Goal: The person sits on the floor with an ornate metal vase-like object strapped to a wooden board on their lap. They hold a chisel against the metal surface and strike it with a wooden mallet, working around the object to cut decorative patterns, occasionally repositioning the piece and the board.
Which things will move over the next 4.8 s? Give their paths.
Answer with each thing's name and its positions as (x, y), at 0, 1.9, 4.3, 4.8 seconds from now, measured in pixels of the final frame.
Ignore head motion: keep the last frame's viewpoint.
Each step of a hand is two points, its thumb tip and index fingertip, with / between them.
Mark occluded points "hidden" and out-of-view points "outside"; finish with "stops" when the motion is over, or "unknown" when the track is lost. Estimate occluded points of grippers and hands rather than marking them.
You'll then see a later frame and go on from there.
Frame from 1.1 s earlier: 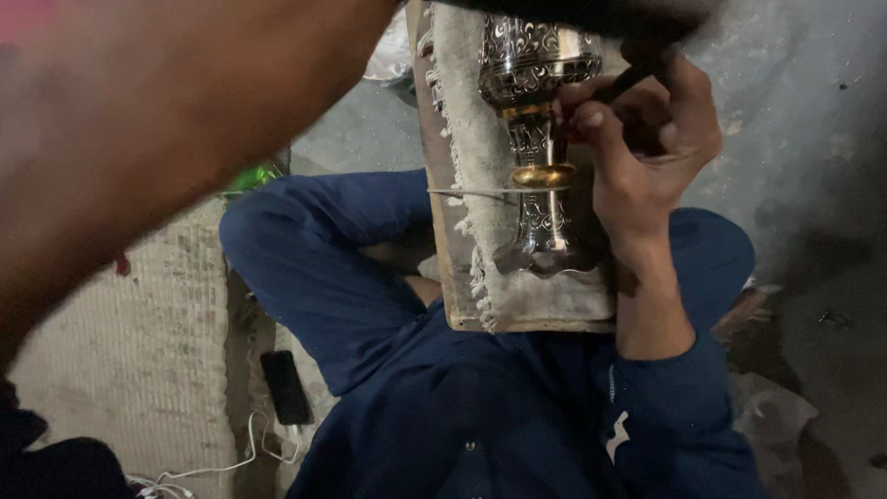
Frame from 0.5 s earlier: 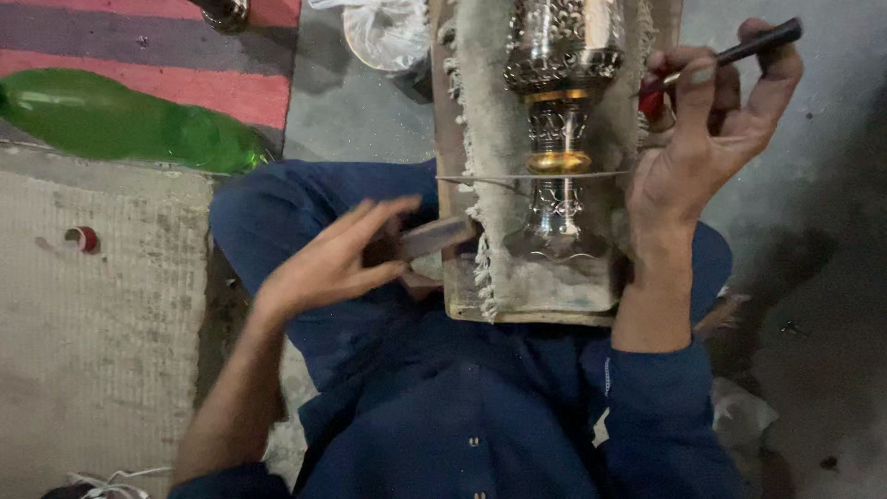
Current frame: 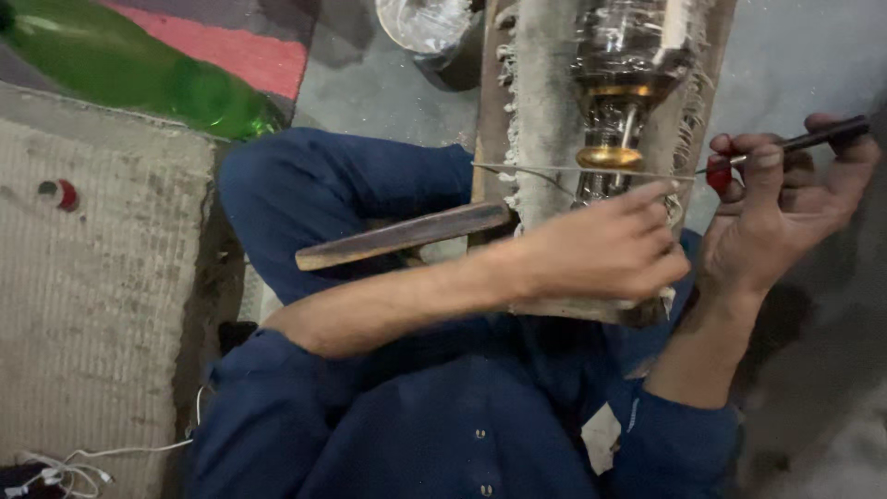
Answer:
dark metal chisel: (787, 146) (688, 79) (710, 79) (711, 79)
flat wooden mallet stick: (403, 237) (691, 45) hidden hidden
left hand: (647, 256)/(650, 252) (443, 93)/(477, 58) (556, 15)/outside unknown
right hand: (764, 151)/(801, 132) (650, 91)/(717, 42) (679, 88)/(740, 38) (684, 84)/(741, 36)

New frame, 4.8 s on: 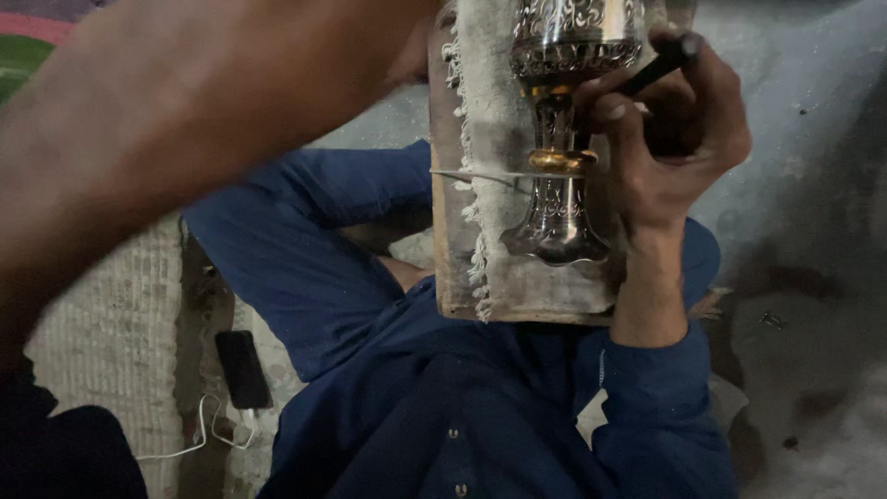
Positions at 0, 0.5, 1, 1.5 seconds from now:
dark metal chisel: (643, 78) (644, 82) (652, 76) (771, 84)
flat wooden mallet stick: hidden (653, 26) (482, 180) (397, 256)
right hand: (617, 84)/(667, 29) (627, 85)/(677, 35) (633, 84)/(683, 41) (753, 62)/(809, 32)

